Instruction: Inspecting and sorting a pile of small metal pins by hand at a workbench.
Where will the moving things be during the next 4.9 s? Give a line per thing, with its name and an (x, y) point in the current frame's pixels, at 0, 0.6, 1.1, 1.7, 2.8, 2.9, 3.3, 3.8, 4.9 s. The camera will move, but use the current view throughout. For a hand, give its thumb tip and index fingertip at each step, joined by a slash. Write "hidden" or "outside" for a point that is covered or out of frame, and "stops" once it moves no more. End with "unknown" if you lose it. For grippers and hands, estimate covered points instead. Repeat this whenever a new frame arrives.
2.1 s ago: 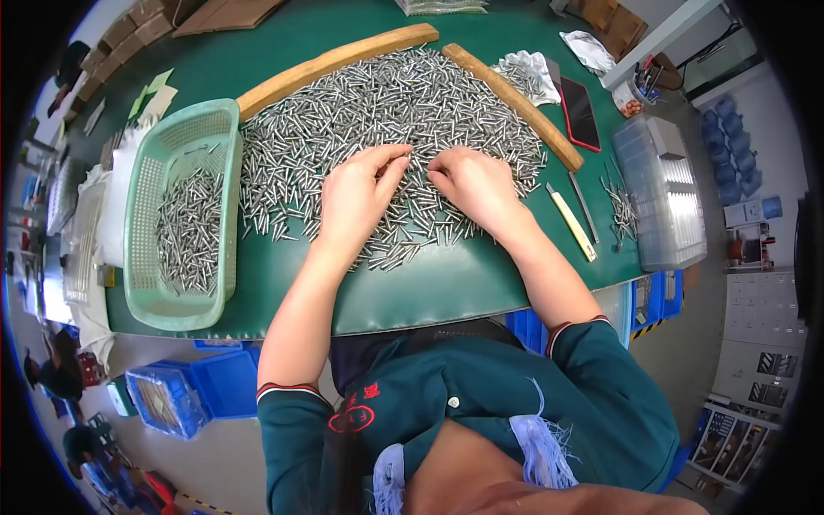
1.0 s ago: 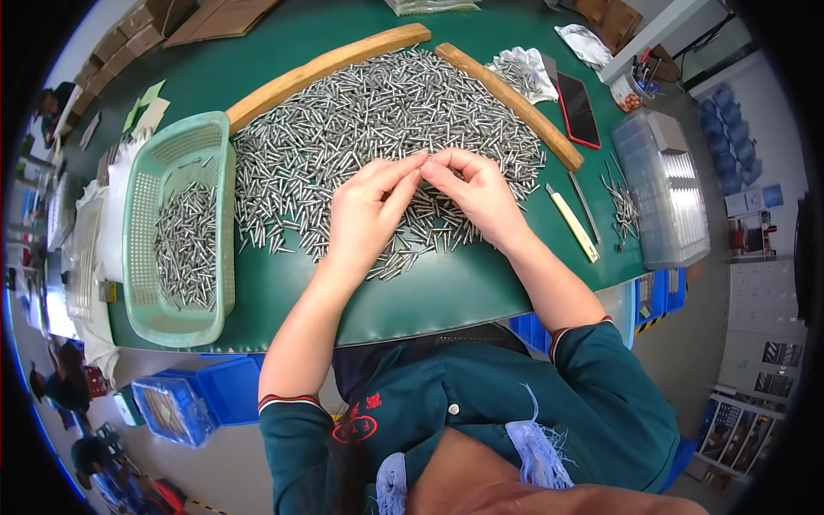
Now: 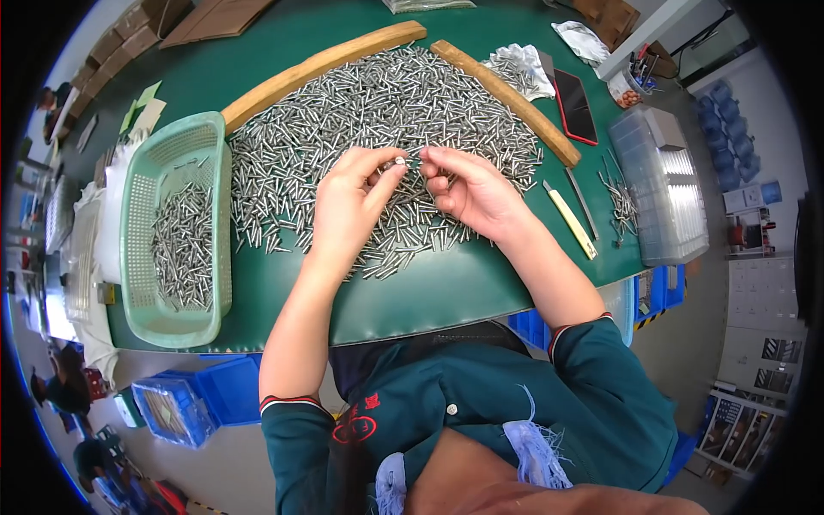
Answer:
handful of small metal pins: (426, 157) (424, 164) (420, 172) hidden hidden (415, 171) (436, 154) (450, 164) (437, 195)
left hand: (401, 176)/(400, 159) (413, 176)/(415, 151) (409, 174)/(413, 152) (410, 178)/(415, 156) (422, 187)/(423, 152) (424, 195)/(422, 146) (386, 211)/(369, 177) (395, 198)/(391, 185) (402, 170)/(400, 156)
right hand: (437, 148)/(424, 156) (427, 159)/(421, 168) (426, 166)/(425, 163) (423, 172)/(421, 167) (419, 171)/(417, 179) (419, 168)/(417, 180) (443, 142)/(435, 156) (456, 137)/(445, 145) (417, 172)/(411, 174)

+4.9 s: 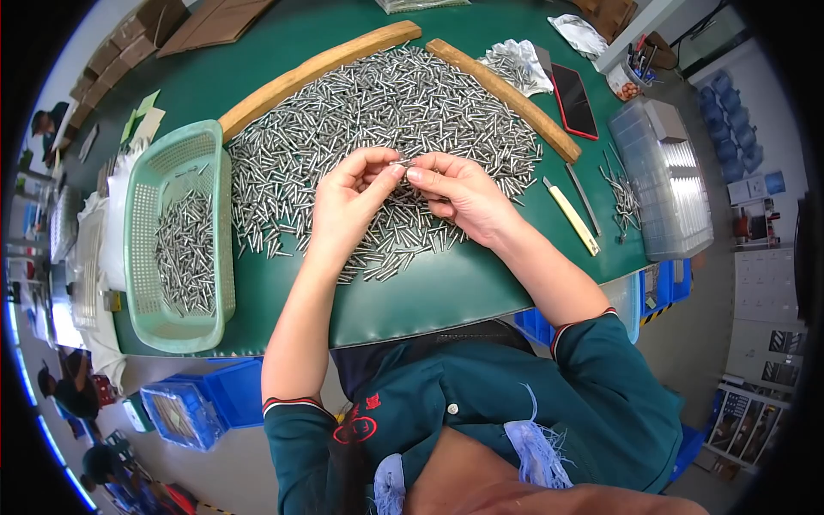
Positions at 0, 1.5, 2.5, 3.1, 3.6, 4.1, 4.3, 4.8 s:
handful of small metal pins: (435, 194) hidden hidden hidden hidden (434, 198) (436, 200) (457, 160)
small metal pin: (403, 164) (400, 166) (401, 172) (401, 176) (402, 172) (422, 159) (422, 160) hidden
left hand: (399, 171)/(398, 157) (400, 173)/(394, 161) (397, 179)/(397, 175) (399, 185)/(399, 177) (402, 181)/(400, 165) (416, 187)/(412, 156) (417, 188)/(415, 157) (392, 166)/(392, 143)
right hand: (415, 172)/(409, 174) (415, 170)/(409, 173) (413, 175)/(410, 171) (413, 179)/(410, 175) (413, 175)/(409, 175) (429, 156)/(414, 167) (428, 156)/(410, 166) (465, 126)/(470, 136)

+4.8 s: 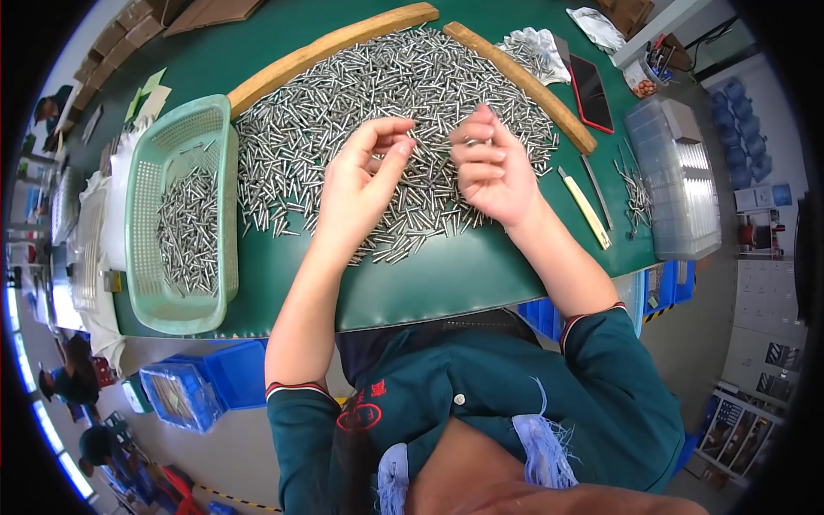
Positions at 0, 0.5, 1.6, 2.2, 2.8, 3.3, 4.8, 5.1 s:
handful of small metal pins: (474, 144) (484, 141) hidden (463, 185) (478, 170) (470, 182) hidden hidden
left hand: (408, 146)/(409, 123) (412, 179)/(415, 164) (412, 148)/(421, 144) (429, 166)/(431, 135) (431, 166)/(430, 169) (442, 172)/(454, 149) (419, 152)/(423, 134) (416, 149)/(420, 132)
right hand: (483, 111)/(489, 120) (490, 107)/(491, 106) (438, 147)/(427, 142) (442, 140)/(430, 155) (468, 113)/(475, 141) (459, 127)/(441, 130) (434, 145)/(425, 152) (429, 153)/(422, 154)

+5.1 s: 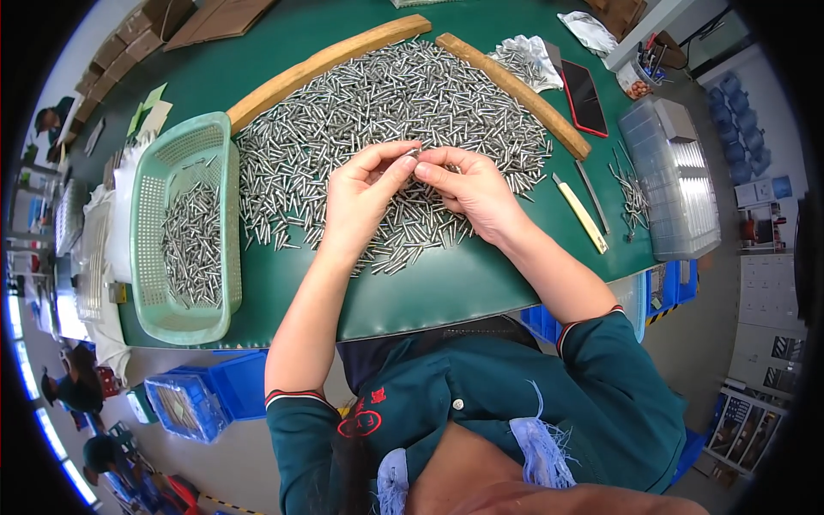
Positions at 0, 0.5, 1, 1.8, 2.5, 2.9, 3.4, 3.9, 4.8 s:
handful of small metal pins: hidden hidden hidden hidden (457, 197) (473, 159) (468, 166) (463, 178) (452, 199)
left hand: (409, 162)/(413, 145) (407, 160)/(408, 146) (401, 164)/(409, 149) (411, 168)/(413, 155) (433, 189)/(425, 146) (374, 167)/(361, 148) (407, 172)/(399, 160) (410, 164)/(408, 150) (414, 158)/(418, 150)
right hand: (422, 166)/(416, 166) (415, 175)/(411, 171) (422, 168)/(414, 169) (420, 168)/(411, 170) (437, 148)/(427, 165) (470, 133)/(466, 136) (468, 120)/(458, 145) (431, 153)/(423, 167) (431, 159)/(424, 170)

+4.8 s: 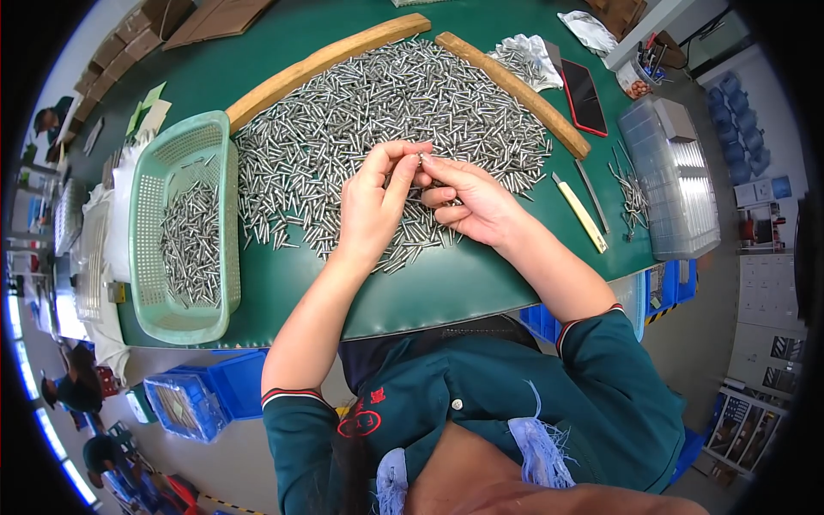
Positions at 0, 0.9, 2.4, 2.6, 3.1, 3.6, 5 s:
small metal pin: (422, 158) (426, 147) (407, 149) (401, 141) (414, 151) (417, 151) (421, 161)
left hand: (413, 157)/(418, 149) (428, 174)/(420, 144) (403, 153)/(407, 133) (392, 145)/(404, 132) (403, 150)/(426, 152) (409, 156)/(423, 151) (417, 172)/(411, 126)

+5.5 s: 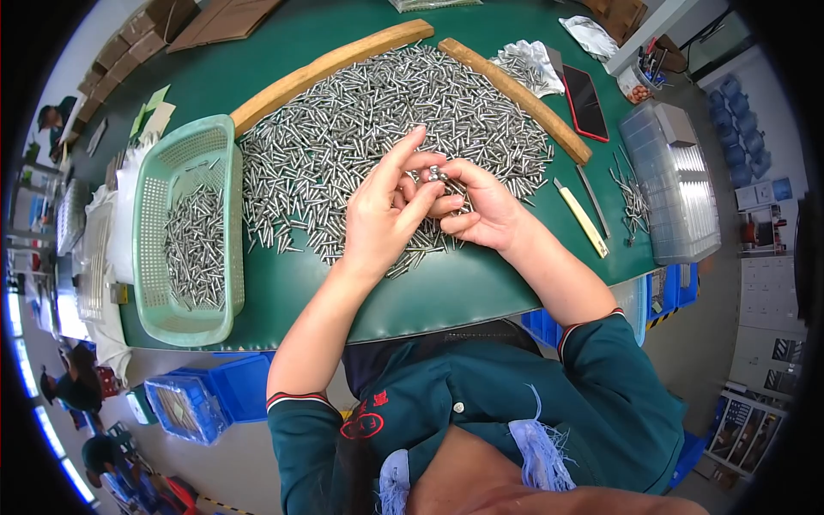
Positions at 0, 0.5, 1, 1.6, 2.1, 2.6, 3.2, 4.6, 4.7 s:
handful of small metal pins: (460, 200) (480, 164) (470, 173) (471, 172) (476, 171) (474, 172) (449, 205) hidden hidden
small metal pin: hidden hidden hidden hidden hidden hidden (406, 151) (420, 160) (419, 160)
left hand: (433, 188)/(419, 126) (385, 156)/(372, 117) (418, 211)/(406, 180) (423, 209)/(420, 191) (422, 212)/(418, 190) (424, 214)/(423, 200) (397, 158)/(397, 145) (418, 170)/(417, 160) (418, 170)/(415, 160)
right hand: (439, 167)/(433, 178) (472, 129)/(481, 145) (475, 128)/(449, 126) (478, 125)/(454, 132) (481, 123)/(463, 130) (478, 125)/(462, 133) (425, 174)/(417, 179) (433, 166)/(427, 156) (431, 167)/(426, 159)

